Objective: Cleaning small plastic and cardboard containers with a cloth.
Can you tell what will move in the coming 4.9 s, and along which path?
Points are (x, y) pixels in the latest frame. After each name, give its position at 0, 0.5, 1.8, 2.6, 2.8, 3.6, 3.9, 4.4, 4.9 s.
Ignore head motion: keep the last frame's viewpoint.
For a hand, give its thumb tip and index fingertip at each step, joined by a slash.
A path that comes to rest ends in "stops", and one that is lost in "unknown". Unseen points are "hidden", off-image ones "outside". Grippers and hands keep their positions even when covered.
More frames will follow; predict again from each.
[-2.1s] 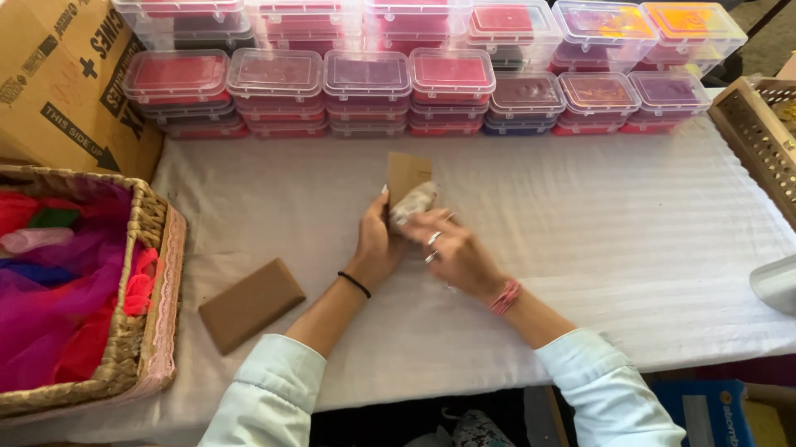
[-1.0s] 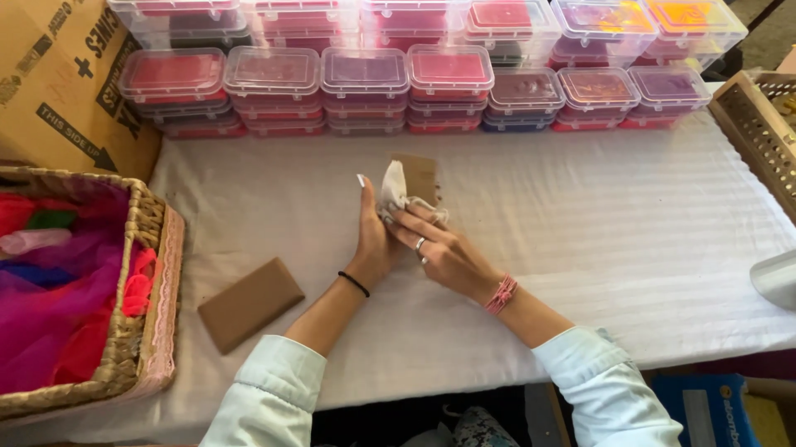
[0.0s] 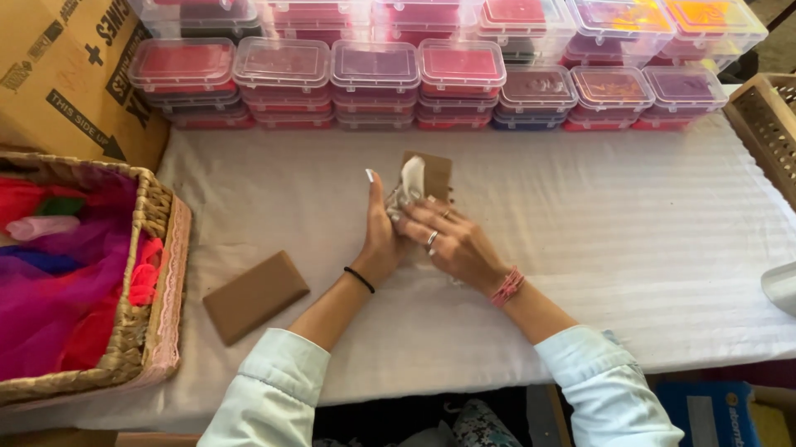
flat brown rectangular block: (423, 194) (411, 192) (404, 188) (425, 195) (437, 210) (420, 195) (422, 200) (411, 192) (410, 192)
small white cloth: (407, 191) (404, 194) (428, 199) (418, 212) (442, 178) (416, 203) (447, 172) (509, 171) (503, 181)
left hand: (370, 174)/(422, 179) (372, 175)/(413, 178) (391, 185)/(389, 170) (400, 185)/(436, 187) (412, 194)/(440, 195) (388, 181)/(423, 181) (389, 180)/(428, 182) (371, 176)/(420, 172) (371, 175)/(420, 171)
right hand: (428, 233)/(403, 214) (424, 233)/(401, 215) (441, 222)/(435, 208) (432, 240)/(427, 222) (450, 210)/(441, 192) (435, 225)/(431, 212) (457, 195)/(460, 185) (524, 157)/(523, 166) (565, 137)/(524, 149)

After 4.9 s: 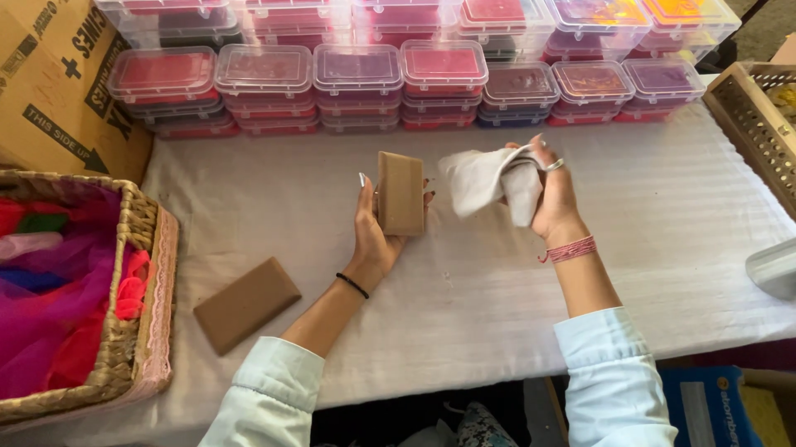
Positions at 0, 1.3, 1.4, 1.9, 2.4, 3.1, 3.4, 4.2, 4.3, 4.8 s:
flat brown rectangular block: (400, 194) (370, 172) (373, 175) (400, 190) (417, 203) (409, 198) (422, 215) (404, 196) (415, 200) (410, 197)
small white cloth: (493, 180) (463, 178) (455, 195) (482, 206) (434, 165) (401, 201) (434, 166) (426, 174) (448, 189) (443, 179)
left hand: (361, 178)/(410, 172) (357, 171)/(385, 155) (360, 174)/(388, 160) (365, 166)/(416, 169) (377, 180)/(427, 180) (352, 182)/(417, 186) (402, 192)/(430, 198) (378, 178)/(395, 175) (390, 184)/(407, 180) (382, 184)/(395, 180)
right hand: (553, 135)/(512, 148) (555, 149)/(549, 141) (530, 155)/(532, 137) (511, 174)/(504, 183) (452, 208)/(440, 182) (406, 247)/(395, 227) (440, 199)/(434, 179) (438, 214)/(430, 185) (443, 204)/(446, 169) (448, 197)/(456, 174)

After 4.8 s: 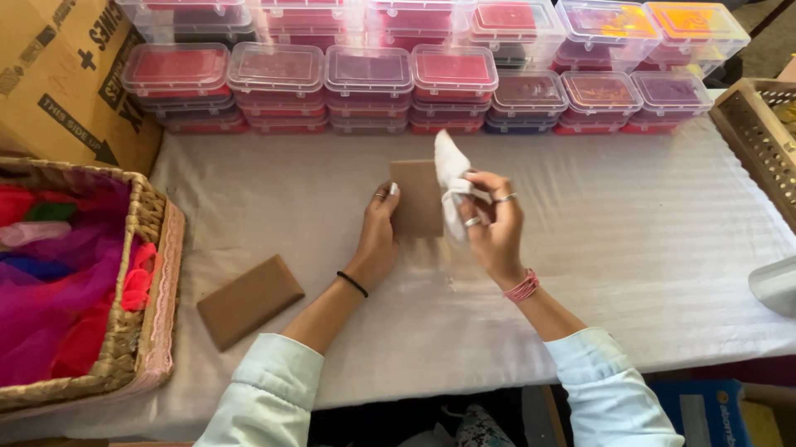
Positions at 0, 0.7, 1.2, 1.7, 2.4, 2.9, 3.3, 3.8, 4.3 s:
flat brown rectangular block: (418, 199) (425, 202) (417, 201) (428, 204) (409, 195) (412, 200) (436, 211) (444, 220) (436, 217)
small white cloth: (453, 181) (444, 181) (433, 191) (442, 170) (412, 208) (410, 211) (423, 190) (502, 171) (474, 198)
left hand: (391, 185)/(404, 182) (398, 195)/(407, 182) (388, 193)/(392, 175) (408, 193)/(438, 194) (384, 190)/(420, 190) (390, 191)/(425, 194) (395, 195)/(425, 190) (425, 201)/(453, 210) (420, 200)/(438, 209)
right hand: (456, 200)/(466, 177) (458, 206)/(449, 192) (443, 214)/(439, 195) (448, 216)/(442, 205) (427, 245)/(408, 223) (433, 252)/(403, 229) (428, 231)/(413, 204) (498, 183)/(500, 172) (481, 184)/(482, 178)

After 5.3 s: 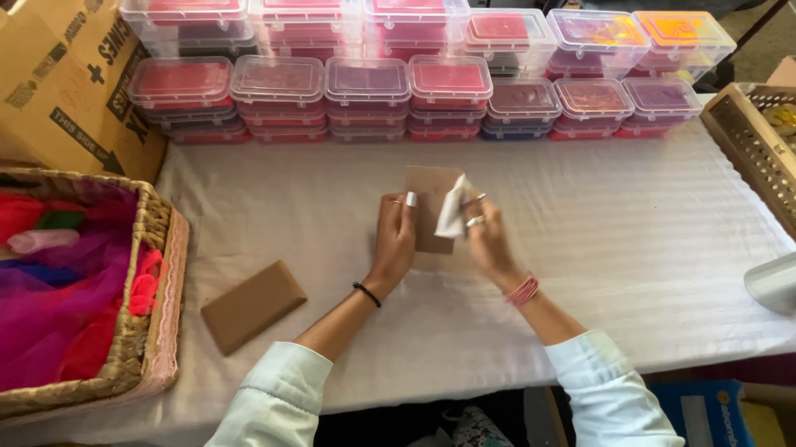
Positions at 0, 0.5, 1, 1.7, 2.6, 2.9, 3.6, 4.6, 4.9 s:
flat brown rectangular block: (434, 210) (428, 190) (436, 205) (433, 202) (417, 196) (428, 193) (410, 219) stops
small white cloth: (453, 209) (463, 197) (472, 186) (429, 195) (476, 175) (474, 189) (440, 194) (399, 233) (446, 199)
left hand: (409, 199)/(417, 203) (408, 196)/(408, 192) (414, 197)/(417, 193) (396, 195)/(417, 190) (372, 191)/(393, 188) (384, 193)/(394, 185) (354, 189)/(425, 188) (341, 187)/(415, 186) (351, 186)/(416, 183)
right hand: (468, 199)/(453, 206) (466, 191)/(458, 201) (488, 180)/(475, 189) (440, 228)/(429, 212) (481, 194)/(475, 183) (457, 197)/(458, 184) (441, 218)/(440, 201) (421, 262)/(398, 248) (455, 220)/(446, 216)

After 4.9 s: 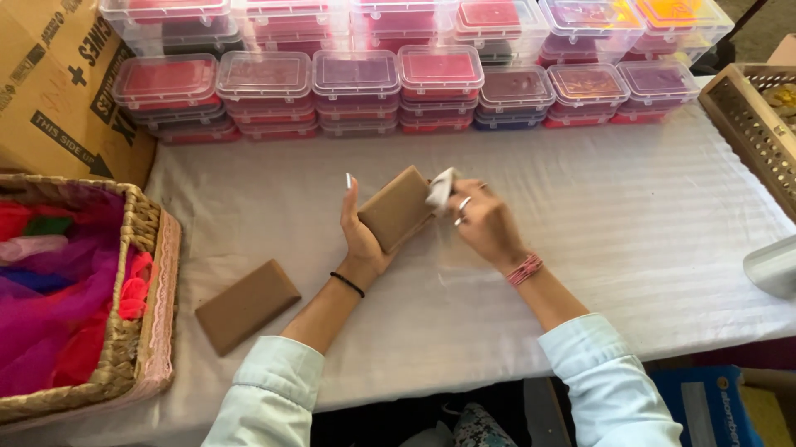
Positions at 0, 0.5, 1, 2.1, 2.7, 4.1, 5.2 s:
flat brown rectangular block: (398, 209) (405, 211) (409, 203) (422, 218) (411, 218) (460, 185) (483, 186)
flat brown rectangular block: (247, 307) (247, 307) (247, 307) (247, 307) (247, 307) (247, 307) (408, 205)
small white cloth: (440, 190) (443, 187) (457, 197) (437, 176) (417, 191) (490, 169) (399, 221)
left hand: (342, 180)/(409, 174) (354, 179)/(410, 177) (351, 183)/(401, 183) (399, 193)/(428, 191) (368, 182)/(420, 184) (362, 204)/(358, 177) (376, 179)/(420, 186)
right hand: (450, 211)/(441, 207) (430, 224)/(434, 184) (438, 214)/(453, 193) (447, 204)/(434, 186) (425, 237)/(399, 216) (477, 175)/(479, 166) (412, 253)/(386, 229)

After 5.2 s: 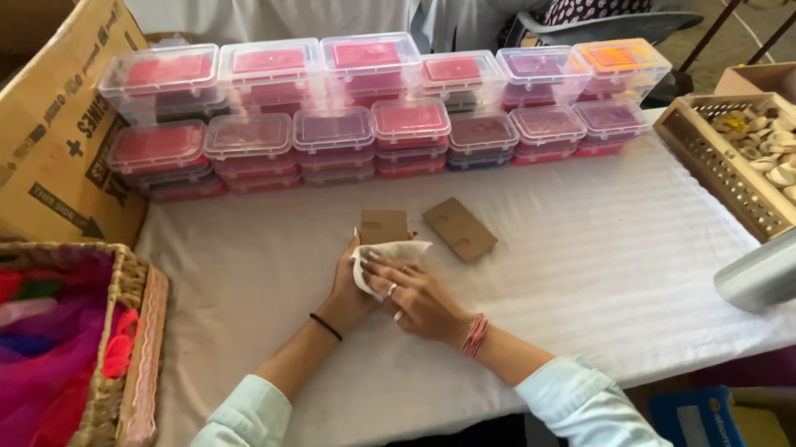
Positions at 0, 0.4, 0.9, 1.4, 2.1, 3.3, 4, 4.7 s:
flat brown rectangular block: (384, 248) (382, 244) (379, 248) (372, 238) (383, 246) (395, 254) (351, 237) (367, 239)
small white cloth: (381, 262) (386, 209) (379, 225) (411, 212) (387, 225) (413, 215) (365, 253) (369, 254)
left hand: (359, 223)/(401, 227) (362, 228)/(389, 224) (359, 227)/(386, 226) (343, 222)/(380, 217) (345, 225)/(393, 228) (381, 234)/(399, 241) (340, 228)/(346, 211) (331, 227)/(384, 220)
right hand: (395, 292)/(368, 271) (404, 242)/(384, 225) (405, 256)/(381, 245) (420, 238)/(414, 224) (398, 267)/(362, 246) (419, 225)/(413, 200) (385, 273)/(372, 241) (379, 279)/(354, 253)

